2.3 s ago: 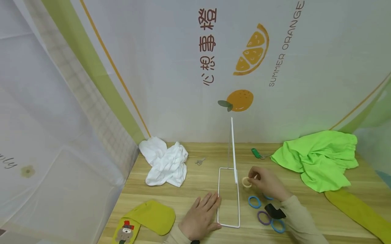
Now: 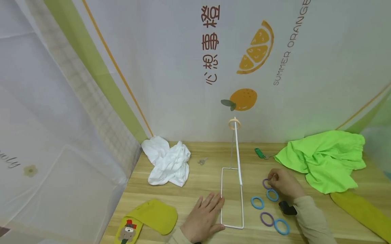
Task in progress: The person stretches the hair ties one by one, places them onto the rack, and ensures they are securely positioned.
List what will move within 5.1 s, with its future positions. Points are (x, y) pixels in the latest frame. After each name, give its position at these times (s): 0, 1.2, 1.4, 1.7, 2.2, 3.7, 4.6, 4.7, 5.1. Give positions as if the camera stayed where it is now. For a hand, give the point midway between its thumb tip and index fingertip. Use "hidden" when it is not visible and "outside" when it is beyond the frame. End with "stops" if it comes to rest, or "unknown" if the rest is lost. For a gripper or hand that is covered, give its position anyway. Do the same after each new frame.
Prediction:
purple hair tie: (268, 184) (241, 189) (239, 177) (238, 161) (238, 145) (236, 126) stops
blue hair tie: (272, 195) (272, 195) (272, 195) (272, 195) (272, 195) (272, 195) (264, 185) (260, 184) (254, 194)
right hand: (269, 182) (250, 188) (246, 176) (245, 161) (244, 145) (262, 164) (266, 183) (264, 181) (262, 191)

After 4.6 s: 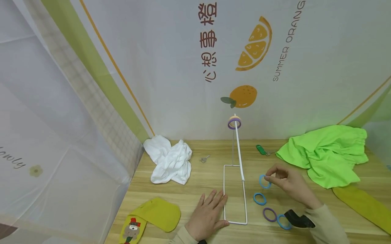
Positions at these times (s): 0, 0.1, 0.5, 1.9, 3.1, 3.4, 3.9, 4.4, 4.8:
blue hair tie: (265, 181) (261, 180) (253, 189) (235, 126) stops
blue hair tie: (260, 199) (260, 199) (260, 199) (260, 199) (260, 199) (260, 199) (252, 184) (240, 166) (238, 145)
right hand: (267, 179) (265, 177) (262, 186) (241, 128) (256, 192) (258, 196) (259, 182) (247, 165) (243, 146)

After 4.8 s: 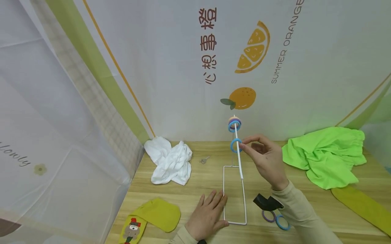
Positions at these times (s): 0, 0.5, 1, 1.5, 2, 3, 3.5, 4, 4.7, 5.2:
blue hair tie: (237, 145) (235, 131) (235, 127) stops
purple hair tie: (269, 216) (269, 216) (269, 216) (269, 216) (269, 214) (240, 169) (235, 139) (235, 130) stops
right hand: (243, 146) (240, 132) (241, 127) (252, 168) (268, 213) (248, 167) (242, 141) (241, 132) (251, 150) (275, 211)

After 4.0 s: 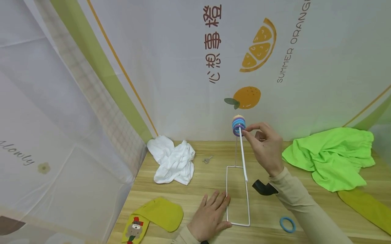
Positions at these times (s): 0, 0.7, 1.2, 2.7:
blue hair tie: (287, 224) (287, 224) (287, 224) (242, 161)
right hand: (245, 132) (255, 151) (279, 213) (249, 161)

